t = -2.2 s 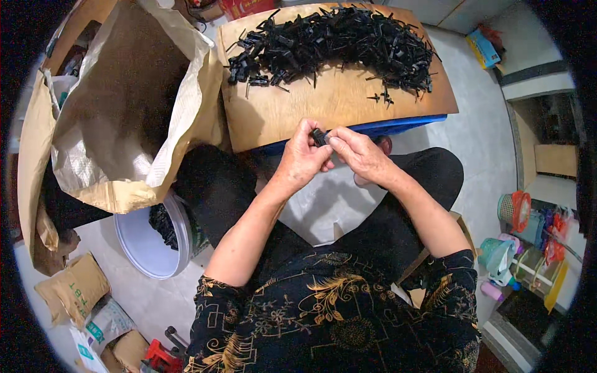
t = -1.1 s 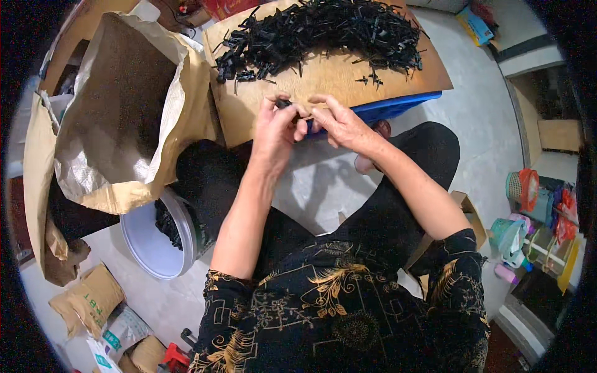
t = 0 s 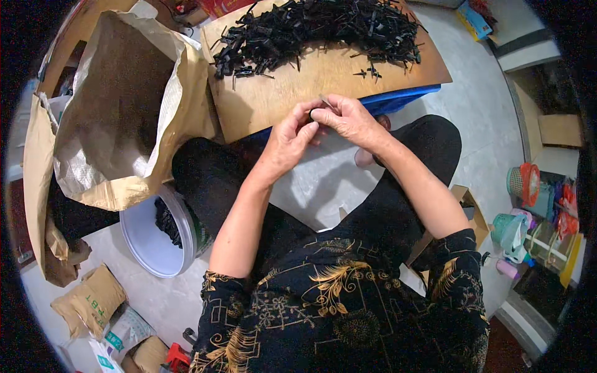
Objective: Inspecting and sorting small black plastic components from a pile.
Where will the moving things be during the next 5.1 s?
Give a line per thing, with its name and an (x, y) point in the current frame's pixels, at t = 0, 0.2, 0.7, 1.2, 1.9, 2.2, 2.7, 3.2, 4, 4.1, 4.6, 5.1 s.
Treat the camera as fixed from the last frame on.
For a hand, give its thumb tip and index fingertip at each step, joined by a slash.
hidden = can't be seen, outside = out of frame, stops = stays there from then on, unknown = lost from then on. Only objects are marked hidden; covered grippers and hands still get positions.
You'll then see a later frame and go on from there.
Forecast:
small metal trimming blade: (326, 102) (312, 105) (303, 102) (296, 100) (287, 81) (285, 74) (314, 99) (307, 97) (294, 96) (298, 94) (321, 84) (321, 93)
small black plastic component: (312, 116) (305, 101) (302, 98) (294, 98) (264, 114) (271, 123) (284, 126) (295, 116) (292, 124) (291, 125) (289, 130) hidden
small black plastic component: hidden hidden hidden hidden (267, 70) (275, 73) (289, 97) (300, 104) (288, 99) (281, 94) (299, 104) (312, 110)
left hand: (319, 124)/(322, 104) (305, 112)/(305, 93) (301, 107)/(300, 89) (293, 108)/(291, 90) (252, 102)/(253, 99) (259, 95)/(267, 98) (288, 94)/(288, 88) (313, 111)/(304, 96) (298, 103)/(287, 89) (294, 98)/(285, 85) (296, 101)/(299, 86) (316, 116)/(318, 96)
right hand: (313, 109)/(311, 114) (316, 102)/(307, 110) (308, 103)/(299, 105) (298, 99)/(290, 101) (272, 81)/(280, 74) (286, 80)/(291, 79) (313, 109)/(315, 110) (312, 104)/(314, 110) (300, 97)/(299, 102) (302, 90)/(300, 94) (313, 94)/(311, 98) (314, 105)/(310, 108)

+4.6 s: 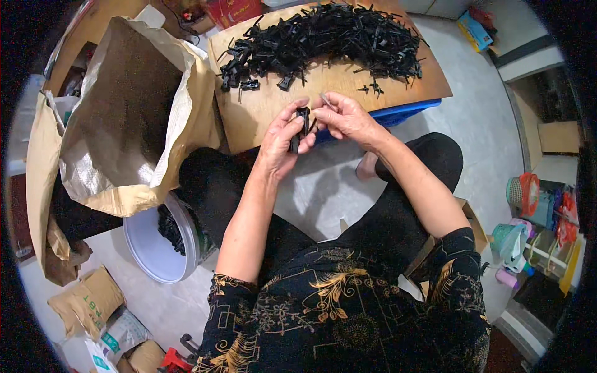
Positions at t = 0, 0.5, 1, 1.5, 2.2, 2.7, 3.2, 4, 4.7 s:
small metal trimming blade: (326, 100) (325, 107) (309, 113) (300, 112) (297, 76) (296, 56) (320, 91) (324, 100) (314, 103)
small black plastic component: (304, 118) (316, 124) (305, 111) (299, 111) (268, 114) (293, 136) hidden hidden hidden
small black plastic component: hidden hidden hidden hidden (283, 67) (290, 57) (309, 100) (317, 106) (306, 104)
left hand: (302, 115)/(305, 101) (320, 130)/(323, 111) (307, 122)/(304, 104) (300, 121)/(297, 105) (273, 113)/(269, 105) (283, 108)/(287, 115) (314, 117)/(299, 95) (324, 119)/(316, 104) (308, 111)/(305, 101)
right hand: (318, 109)/(316, 113) (319, 119)/(315, 122) (314, 113)/(305, 120) (302, 112)/(294, 113) (283, 77)/(291, 66) (290, 64)/(297, 61) (312, 101)/(312, 108) (319, 105)/(316, 112) (317, 103)/(310, 104)

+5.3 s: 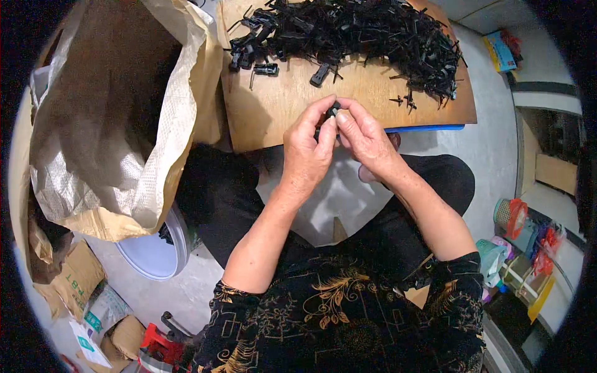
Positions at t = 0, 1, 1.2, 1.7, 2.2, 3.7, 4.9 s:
small metal trimming blade: (336, 112) (367, 111) (361, 116) (345, 129) (332, 124) (333, 47) hidden
small black plastic component: (332, 110) (336, 124) (341, 129) (331, 123) (323, 122) hidden hidden
small black plastic component: (320, 75) (320, 75) (320, 75) (320, 75) (320, 75) (316, 62) (341, 61)
left hand: (332, 119)/(334, 102) (332, 126)/(330, 105) (340, 134)/(339, 111) (342, 137)/(337, 113) (332, 132)/(326, 113) (242, 212)/(239, 198) (349, 72)/(343, 55)
right hand: (340, 115)/(330, 104) (356, 119)/(350, 120) (352, 123)/(348, 127) (348, 124)/(343, 139) (335, 127)/(334, 141) (321, 56)/(320, 51) (357, 68)/(339, 64)

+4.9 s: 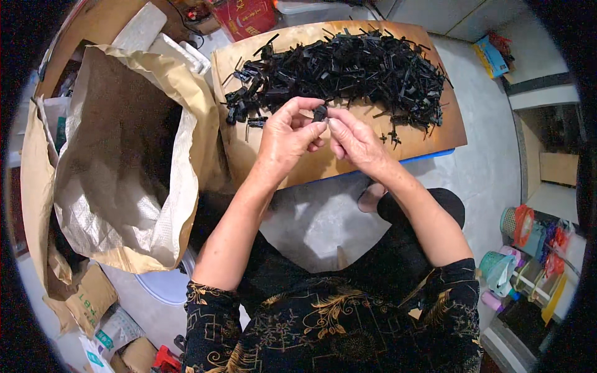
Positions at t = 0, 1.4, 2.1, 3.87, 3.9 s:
small metal trimming blade: hidden (316, 119) (310, 111) (314, 137) (314, 137)
small black plastic component: (320, 113) (312, 115) (306, 114) (305, 137) (305, 136)
left hand: (327, 124)/(322, 107) (316, 125)/(314, 106) (308, 122)/(311, 104) (317, 143)/(315, 129) (317, 143)/(315, 129)
right hand: (333, 121)/(319, 115) (320, 121)/(310, 115) (311, 112)/(303, 106) (321, 139)/(315, 150) (320, 139)/(314, 150)

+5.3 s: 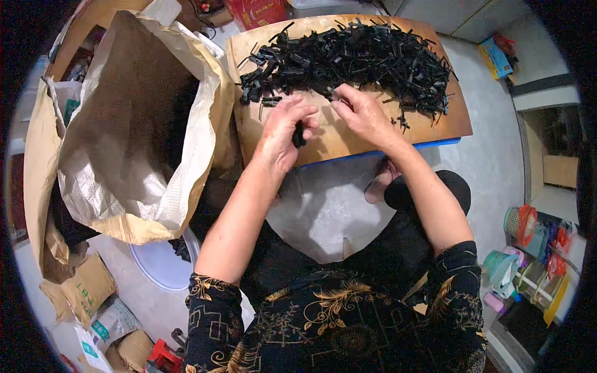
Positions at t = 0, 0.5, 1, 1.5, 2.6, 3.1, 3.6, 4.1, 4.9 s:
small metal trimming blade: hidden hidden hidden (332, 100) (360, 94) (357, 104) (335, 113) (321, 103) (352, 72)
small black plastic component: (298, 135) (311, 138) hidden hidden (314, 146) hidden hidden hidden (315, 137)
small black plastic component: (326, 91) (323, 93) (332, 97) (329, 97) (342, 109) (340, 115) (326, 108) (311, 100) (317, 118)
left hand: (309, 104)/(305, 96) (325, 99)/(319, 87) (336, 110)/(331, 89) (332, 108)/(332, 88) (343, 110)/(343, 89) (351, 129)/(348, 103) (338, 120)/(331, 104) (324, 105)/(316, 92) (313, 88)/(318, 102)
right hand: (337, 104)/(338, 101) (339, 116)/(329, 100) (345, 104)/(333, 96) (337, 101)/(327, 91) (352, 104)/(347, 103) (346, 116)/(347, 121) (340, 114)/(338, 124) (326, 104)/(320, 105) (360, 82)/(357, 70)

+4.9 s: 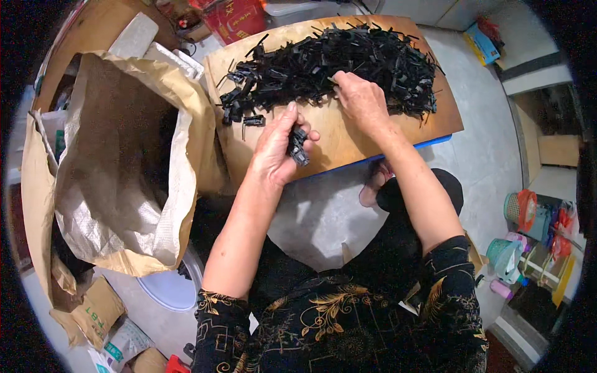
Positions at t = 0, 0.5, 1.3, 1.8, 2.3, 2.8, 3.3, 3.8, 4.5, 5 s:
small metal trimming blade: (332, 80) (349, 74) (334, 112) (321, 128) (316, 122) (323, 119) (331, 116) (340, 113) (340, 107) (311, 123)
small black plastic component: (298, 135) hidden hidden (294, 134) (300, 132) (298, 125) hidden hidden hidden (282, 135)
small black plastic component: (326, 86) (329, 107) (322, 126) (307, 120) (306, 120) (304, 109) (287, 113) (313, 125) (322, 127) (302, 116)
left hand: (292, 104)/(298, 118) (306, 120)/(306, 106) (333, 142)/(324, 115) (320, 131)/(312, 112) (319, 131)/(311, 115) (312, 119)/(304, 100) (292, 115)/(286, 98) (312, 123)/(306, 109) (325, 134)/(320, 120) (307, 129)/(302, 111)
right hand: (341, 89)/(337, 77) (345, 80)/(333, 87) (330, 123)/(330, 126) (330, 121)/(325, 132) (322, 129)/(321, 133) (317, 113)/(317, 121) (328, 111)/(320, 112) (330, 123)/(321, 115) (328, 125)/(323, 122) (322, 119)/(306, 120)

